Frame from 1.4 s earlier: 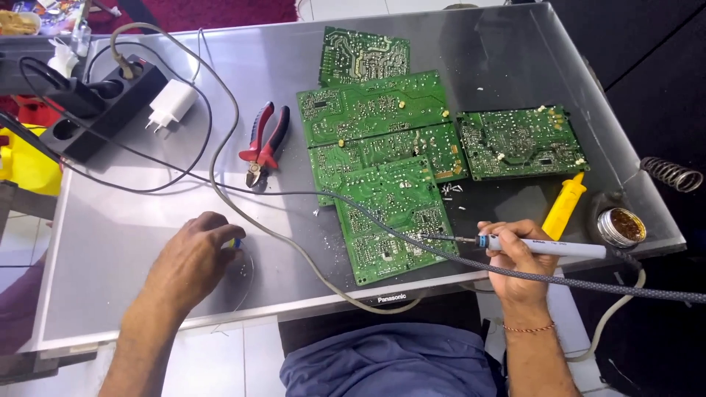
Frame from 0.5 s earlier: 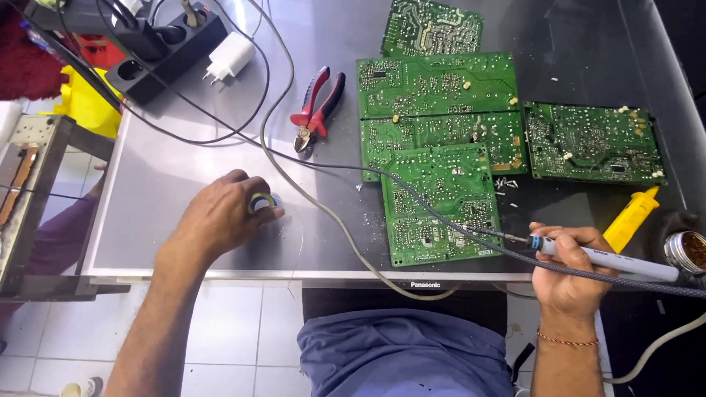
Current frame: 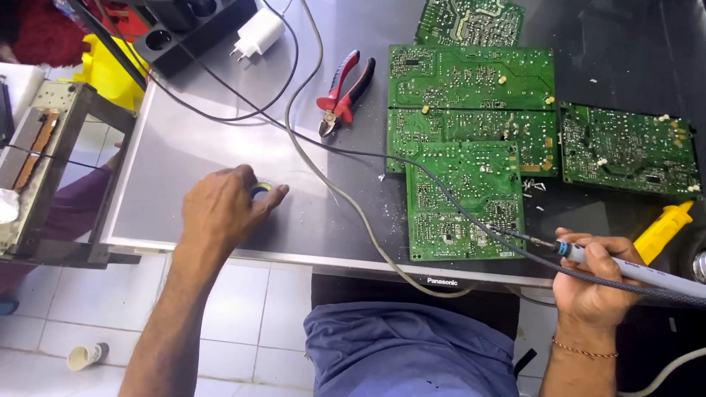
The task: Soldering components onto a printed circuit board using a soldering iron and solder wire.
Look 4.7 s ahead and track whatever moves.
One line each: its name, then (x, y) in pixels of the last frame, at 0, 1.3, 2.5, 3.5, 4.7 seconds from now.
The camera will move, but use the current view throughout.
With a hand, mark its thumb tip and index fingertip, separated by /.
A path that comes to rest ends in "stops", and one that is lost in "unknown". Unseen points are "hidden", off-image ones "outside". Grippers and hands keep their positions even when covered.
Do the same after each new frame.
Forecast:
grey soldering iron: (612, 264) (610, 263) (612, 265) (612, 265) (577, 187)
blue spool of solder wire: (260, 193) (264, 191) (303, 222) (265, 192) (265, 192)
left hand: (287, 185)/(248, 195) (288, 184)/(254, 190) (328, 218)/(291, 222) (299, 202)/(285, 180) (342, 210)/(342, 215)
right hand: (592, 250)/(589, 252) (591, 252)/(589, 254) (595, 253)/(591, 256) (591, 251)/(588, 253) (540, 172)/(546, 178)

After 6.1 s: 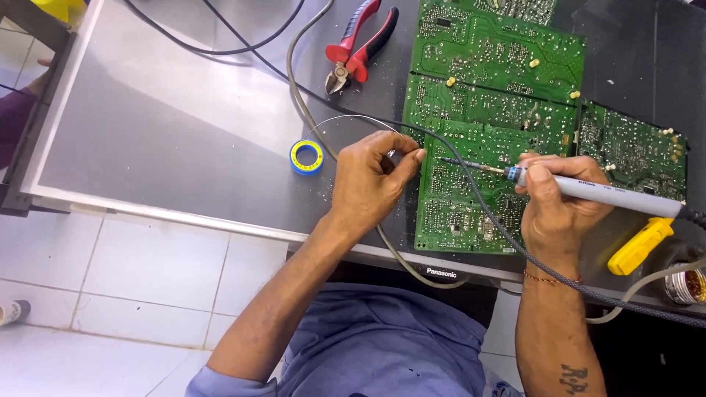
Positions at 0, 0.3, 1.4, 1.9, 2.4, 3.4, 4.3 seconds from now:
grey soldering iron: (579, 189) (578, 189) (582, 189) (572, 173) (570, 174) (620, 212) (665, 163)
blue spool of solder wire: (307, 157) (306, 157) (306, 159) (304, 160) (306, 161) (308, 157) (325, 145)
left hand: (421, 153)/(416, 158) (422, 153)/(416, 161) (423, 155)/(419, 156) (419, 159)/(417, 155) (426, 157)/(420, 156) (419, 148)/(417, 153) (443, 99)/(431, 112)
right hand: (536, 166)/(543, 172) (535, 166)/(541, 171) (560, 170)/(566, 178) (593, 141)/(585, 135) (570, 159)/(553, 159) (600, 193)/(602, 193) (650, 136)/(639, 146)

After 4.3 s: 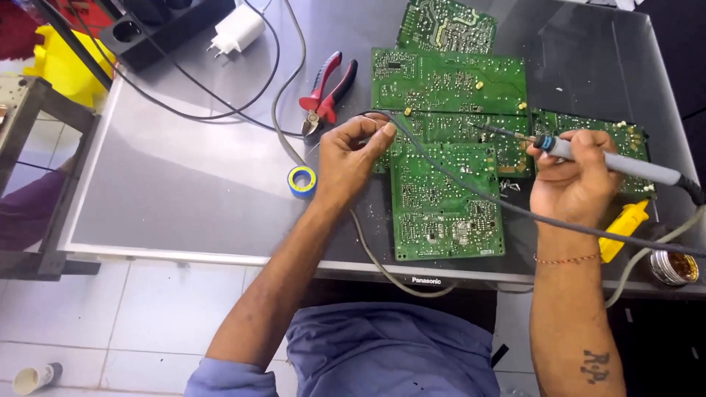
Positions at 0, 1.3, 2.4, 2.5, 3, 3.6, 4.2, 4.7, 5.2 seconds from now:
grey soldering iron: (596, 157) (615, 179) (577, 177) (575, 177) (572, 177) (571, 177) (572, 176) (570, 177) (575, 177)
blue spool of solder wire: (302, 181) (318, 177) (330, 183) stops
left hand: (392, 130)/(386, 142) (406, 153)/(402, 161) (444, 156)/(440, 154) (444, 156)/(439, 153) (443, 158)/(439, 154) (442, 161)/(437, 160) (442, 159)/(440, 160) (443, 158)/(438, 158) (441, 152)/(438, 154)
right hand: (577, 135)/(572, 144) (585, 156)/(583, 170) (546, 158)/(548, 171) (543, 157)/(546, 171) (540, 157)/(542, 170) (536, 157)/(538, 170) (536, 156)/(535, 169) (533, 155)/(535, 167) (541, 154)/(543, 166)

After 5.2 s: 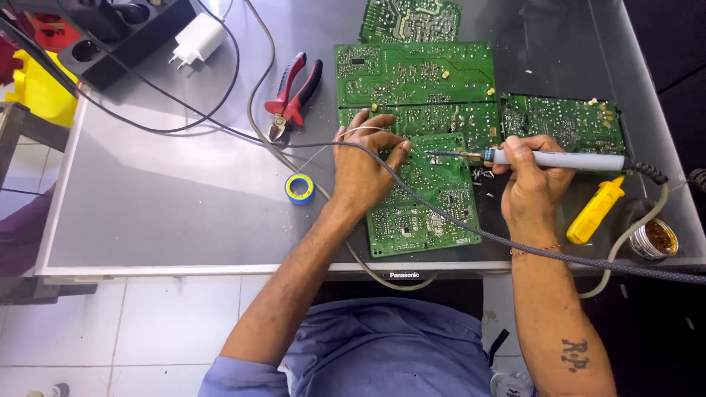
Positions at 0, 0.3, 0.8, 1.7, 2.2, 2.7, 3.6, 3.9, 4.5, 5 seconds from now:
left hand: (408, 144)/(407, 147) (418, 140)/(415, 141) (424, 148)/(420, 145) (422, 150)/(417, 150) (422, 147)/(419, 144) (423, 148)/(420, 146) stops

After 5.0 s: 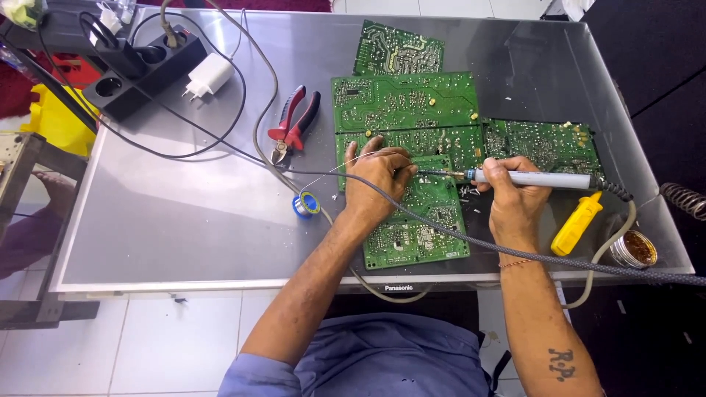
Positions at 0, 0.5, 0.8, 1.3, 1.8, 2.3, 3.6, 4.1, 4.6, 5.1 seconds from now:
grey soldering iron: (523, 178) (528, 177) (532, 176) (531, 177) (531, 178) (524, 178) (535, 182) stops
blue spool of solder wire: (307, 205) (304, 207) (300, 210) (300, 210) (298, 212) (302, 208) (312, 205) (294, 215) (292, 216) (290, 219)
left hand: (413, 172)/(412, 171) (412, 165)/(410, 166) (392, 143)/(396, 142) (373, 131)/(368, 132) (360, 128)/(356, 123) (396, 150)/(393, 147) (417, 163)/(415, 160) (372, 170)/(372, 173) (366, 197)/(366, 195) (370, 190)/(368, 189)
right hand: (483, 159)/(486, 170) (495, 161)/(497, 170) (504, 161)/(505, 171) (501, 160)/(502, 170) (501, 161)/(502, 171) (490, 158)/(492, 168) (499, 165)/(502, 173) stops

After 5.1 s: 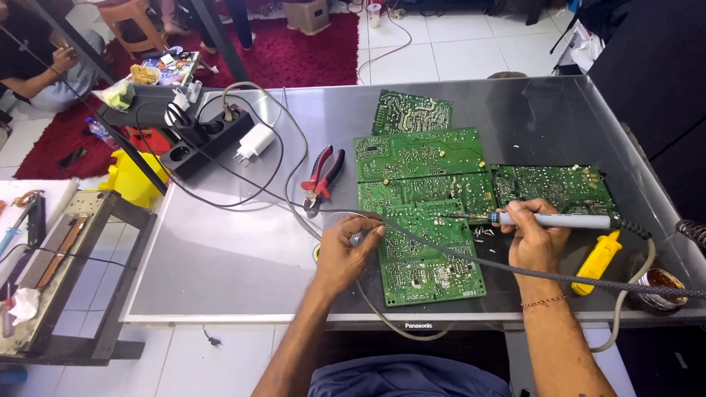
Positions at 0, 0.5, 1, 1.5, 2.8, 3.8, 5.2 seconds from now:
grey soldering iron: (543, 219) (542, 219) (541, 219) (539, 219) (526, 212) (520, 212) (519, 212)
blue spool of solder wire: (318, 255) (319, 253) (327, 249) (326, 252) (330, 245) stops
left hand: (387, 228)/(385, 228) (388, 220)/(389, 220) (399, 196)/(398, 197) (394, 197)/(392, 196) (415, 195)/(415, 193) (419, 198)/(419, 195) (421, 203)/(421, 198)
right hand: (509, 204)/(513, 210) (509, 205)/(510, 211) (509, 205)/(512, 210) (508, 205)/(510, 212) (490, 196)/(495, 204) (485, 195)/(490, 202) (483, 197)/(486, 204)

